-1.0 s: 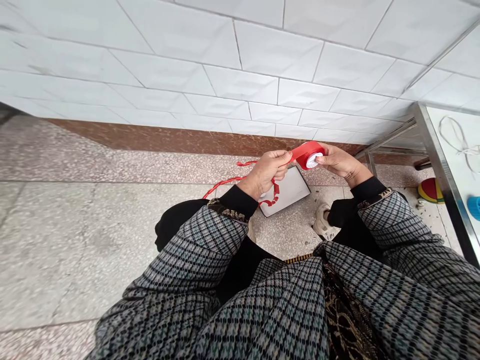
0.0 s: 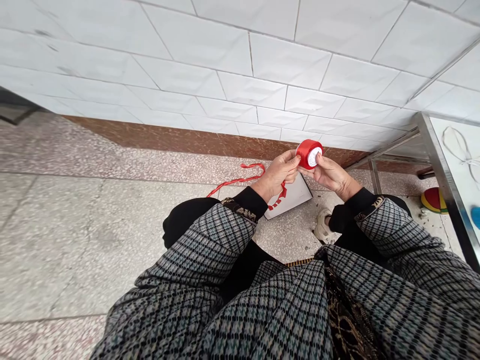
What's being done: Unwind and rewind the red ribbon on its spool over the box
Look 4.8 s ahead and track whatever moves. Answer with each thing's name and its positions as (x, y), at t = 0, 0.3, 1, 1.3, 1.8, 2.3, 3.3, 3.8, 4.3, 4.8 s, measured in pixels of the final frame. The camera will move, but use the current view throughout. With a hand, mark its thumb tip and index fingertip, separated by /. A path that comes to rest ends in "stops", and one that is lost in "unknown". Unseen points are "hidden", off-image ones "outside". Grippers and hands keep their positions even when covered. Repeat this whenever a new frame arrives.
red ribbon spool: (310, 155) (308, 173) (313, 163) (312, 163) (311, 160) (305, 164) (310, 168) (310, 165) stops
left hand: (306, 153)/(301, 158) (305, 172)/(299, 171) (302, 164)/(292, 169) (300, 163)/(288, 167) (305, 161)/(293, 170) (301, 161)/(290, 164) (301, 167)/(290, 171) (298, 166)/(287, 170) (300, 161)/(288, 168) (297, 160)/(289, 165)
right hand: (316, 155)/(305, 154) (313, 178)/(302, 161) (315, 167)/(306, 158) (315, 167)/(306, 159) (316, 163)/(311, 159) (310, 163)/(301, 163) (312, 174)/(304, 162) (313, 172)/(303, 159) (315, 167)/(306, 159) (314, 165)/(307, 161)

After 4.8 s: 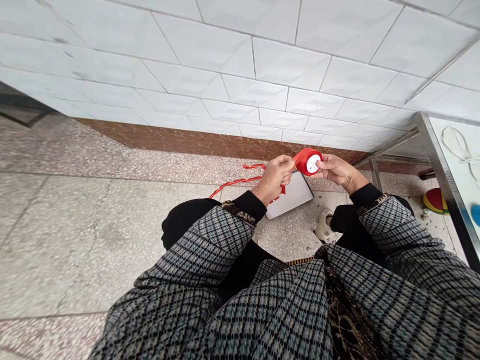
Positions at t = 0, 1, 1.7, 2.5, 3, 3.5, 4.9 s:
red ribbon spool: (310, 162) (308, 177) (313, 169) (309, 166) stops
left hand: (298, 160)/(290, 164) (303, 179)/(298, 177) (302, 169)/(296, 173) (303, 164)/(290, 171) (304, 164)/(291, 174) (303, 166)/(298, 162) (303, 168)/(295, 176)
right hand: (315, 164)/(308, 161) (311, 181)/(300, 165) (312, 176)/(308, 161) (313, 170)/(305, 161) (312, 168)/(304, 158) (314, 162)/(306, 156) (310, 170)/(304, 157)

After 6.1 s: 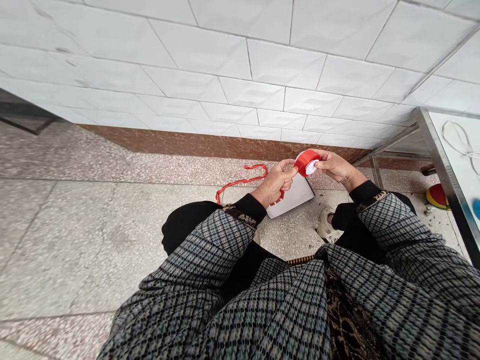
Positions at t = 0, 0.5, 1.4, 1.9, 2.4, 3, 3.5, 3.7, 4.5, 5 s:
left hand: (303, 168)/(295, 165) (303, 167)/(297, 169) (303, 171)/(293, 176) (301, 162)/(289, 171) (304, 167)/(289, 173) (302, 171)/(295, 169) (302, 170)/(298, 166) (300, 167)/(296, 169) (300, 164)/(290, 167) (302, 161)/(295, 163)
right hand: (313, 166)/(304, 156) (311, 164)/(303, 163) (314, 170)/(307, 157) (313, 167)/(304, 156) (312, 164)/(304, 154) (310, 170)/(299, 163) (309, 175)/(302, 162) (311, 170)/(305, 156) (314, 160)/(306, 154) (311, 159)/(304, 156)

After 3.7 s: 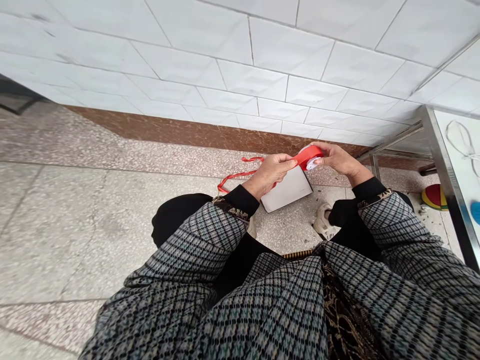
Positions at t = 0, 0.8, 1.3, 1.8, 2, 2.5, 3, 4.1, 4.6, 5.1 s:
red ribbon spool: (311, 158) (309, 152) (305, 154) (305, 168) (308, 159) (311, 157) (304, 158) (379, 129) (401, 118) (396, 120)
left hand: (299, 161)/(295, 163) (300, 158)/(290, 161) (302, 155)/(294, 157) (301, 172)/(297, 169) (297, 162)/(292, 162) (301, 161)/(290, 166) (302, 159)/(296, 160) (184, 145)/(157, 158) unknown
right hand: (311, 165)/(305, 150) (315, 155)/(306, 148) (312, 153)/(304, 150) (307, 176)/(298, 162) (310, 168)/(305, 154) (315, 162)/(306, 151) (311, 161)/(302, 153) (366, 128)/(370, 108) (393, 122)/(407, 100) (391, 122)/(395, 99)

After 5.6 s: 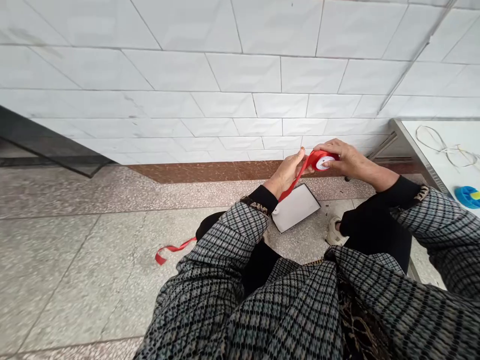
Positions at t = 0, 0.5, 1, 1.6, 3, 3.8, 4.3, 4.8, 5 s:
red ribbon spool: (323, 161) (310, 168) (309, 173) (312, 172) (308, 166) (305, 166) (303, 170) (301, 172) (302, 181)
left hand: (310, 143)/(313, 159) (300, 168)/(296, 167) (302, 167)/(293, 172) (300, 172)/(294, 177) (296, 170)/(294, 174) (298, 167)/(297, 162) (297, 170)/(296, 171) (297, 176)/(296, 176) (297, 184)/(297, 182)
right hand: (321, 164)/(309, 154) (311, 173)/(297, 162) (310, 182)/(300, 156) (313, 181)/(306, 170) (306, 173)/(305, 160) (306, 168)/(303, 160) (303, 169)/(299, 167) (302, 173)/(297, 172) (302, 185)/(298, 180)

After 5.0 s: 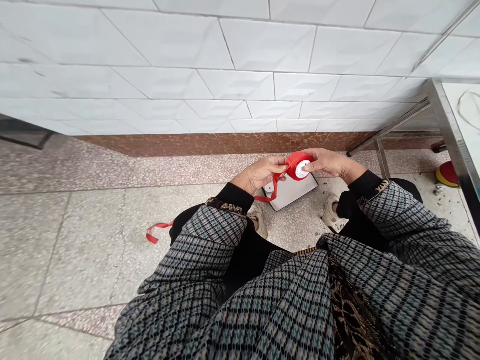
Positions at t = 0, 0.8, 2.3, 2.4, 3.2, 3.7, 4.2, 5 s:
red ribbon spool: (300, 166) (309, 157) (306, 151) (305, 152) (310, 153) (309, 147) (304, 147) (308, 156)
left hand: (294, 170)/(294, 166) (291, 169)/(291, 167) (301, 157)/(296, 149) (301, 157)/(297, 150) (295, 163)/(295, 160) (295, 156)/(290, 158) (303, 153)/(301, 148) (294, 163)/(293, 161)
right hand: (300, 173)/(295, 163) (308, 168)/(304, 153) (307, 158)/(301, 144) (306, 159)/(300, 146) (308, 161)/(304, 146) (313, 148)/(306, 142) (307, 146)/(301, 145) (307, 162)/(303, 148)

